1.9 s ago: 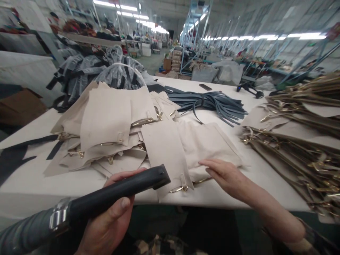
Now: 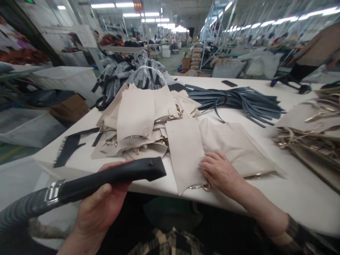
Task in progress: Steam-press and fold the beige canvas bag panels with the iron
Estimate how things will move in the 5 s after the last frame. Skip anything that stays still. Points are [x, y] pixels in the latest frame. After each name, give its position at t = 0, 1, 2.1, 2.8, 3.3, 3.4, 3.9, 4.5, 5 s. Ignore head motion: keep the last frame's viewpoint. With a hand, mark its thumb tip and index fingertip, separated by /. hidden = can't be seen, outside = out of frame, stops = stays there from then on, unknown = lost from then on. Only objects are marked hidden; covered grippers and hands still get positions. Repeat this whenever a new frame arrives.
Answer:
black nozzle tool with gray ribbed hose: [106, 179] [123, 186] [147, 171] [161, 170] [112, 163] [107, 162] [147, 157] [165, 149] [178, 144]
beige canvas bag panel with gold zipper: [215, 150] [214, 149] [220, 159] [222, 159] [211, 161] [214, 165] [240, 186] [236, 183] [242, 185]
left hand: [113, 180]/[122, 163] [124, 188]/[133, 174] [150, 171]/[154, 161] [168, 173]/[170, 160] [115, 164]/[122, 152] [110, 158]/[116, 150] [155, 156]/[155, 148] [176, 149]/[171, 141] [191, 144]/[185, 136]
right hand: [202, 171]/[199, 172] [191, 169]/[187, 171] [202, 160]/[192, 157] [204, 159]/[194, 155] [182, 154]/[177, 153] [173, 166]/[170, 155] [192, 175]/[188, 161] [192, 171]/[189, 164] [191, 170]/[190, 171]

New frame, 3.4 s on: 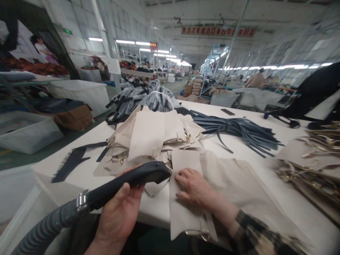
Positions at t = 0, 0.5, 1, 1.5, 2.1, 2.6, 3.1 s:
black nozzle tool with gray ribbed hose: [122, 184] [160, 182] [175, 173] [189, 169] [195, 174] [178, 164] [147, 186]
beige canvas bag panel with gold zipper: [223, 195] [251, 223] [246, 219] [253, 221] [252, 221] [250, 219] [246, 218]
left hand: [128, 180]/[130, 171] [169, 181]/[167, 171] [186, 174]/[181, 165] [202, 171]/[195, 161] [208, 177]/[202, 167] [191, 166]/[184, 157] [155, 185]/[154, 174]
right hand: [180, 192]/[176, 179] [199, 204]/[195, 188] [199, 199]/[195, 191] [198, 199]/[197, 200] [195, 202]/[195, 203] [185, 205]/[190, 191] [194, 185]/[188, 182]

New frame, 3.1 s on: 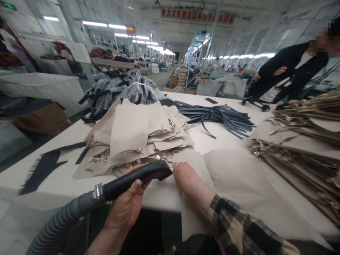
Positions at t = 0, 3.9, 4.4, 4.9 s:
black nozzle tool with gray ribbed hose: [131, 179] hidden [154, 175] [169, 163]
beige canvas bag panel with gold zipper: [226, 191] [231, 175] [225, 179] [219, 178]
right hand: [181, 172]/[176, 170] [195, 170]/[189, 169] [207, 177]/[204, 176] [199, 170]/[190, 165]

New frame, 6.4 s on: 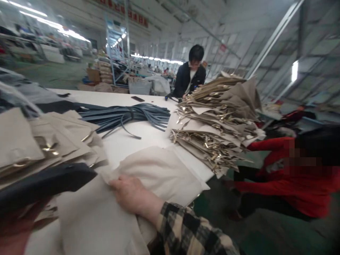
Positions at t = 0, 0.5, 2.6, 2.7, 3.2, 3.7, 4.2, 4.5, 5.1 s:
black nozzle tool with gray ribbed hose: outside hidden hidden hidden hidden hidden [152, 184] [146, 187] [163, 190]
beige canvas bag panel with gold zipper: [135, 188] [144, 190] [131, 195] [128, 195] [105, 197] [106, 190] [111, 185] [117, 182] [113, 191]
right hand: [119, 192]/[112, 189] [125, 181]/[118, 185] outside/[130, 216] [128, 234]/[125, 215] [83, 218]/[82, 198] [155, 219]/[149, 218] [162, 222]/[152, 212] [162, 223]/[152, 212] [171, 226]/[160, 223]

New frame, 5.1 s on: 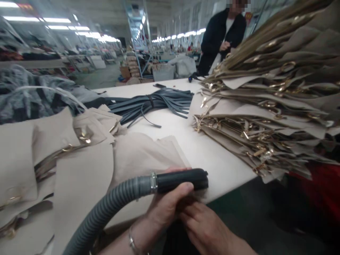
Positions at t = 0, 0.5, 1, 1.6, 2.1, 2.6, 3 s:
black nozzle tool with gray ribbed hose: [173, 181] [127, 133] [148, 131] outside outside outside hidden
beige canvas bag panel with gold zipper: [125, 174] [143, 174] [127, 172] [124, 180] [118, 156] [99, 81] [157, 174]
left hand: [182, 178]/[179, 167] [141, 127]/[135, 127] [160, 127]/[154, 127] outside unknown
right hand: [183, 217]/[172, 212] [164, 153]/[163, 145] [160, 156]/[161, 155] [199, 186]/[192, 177] unknown

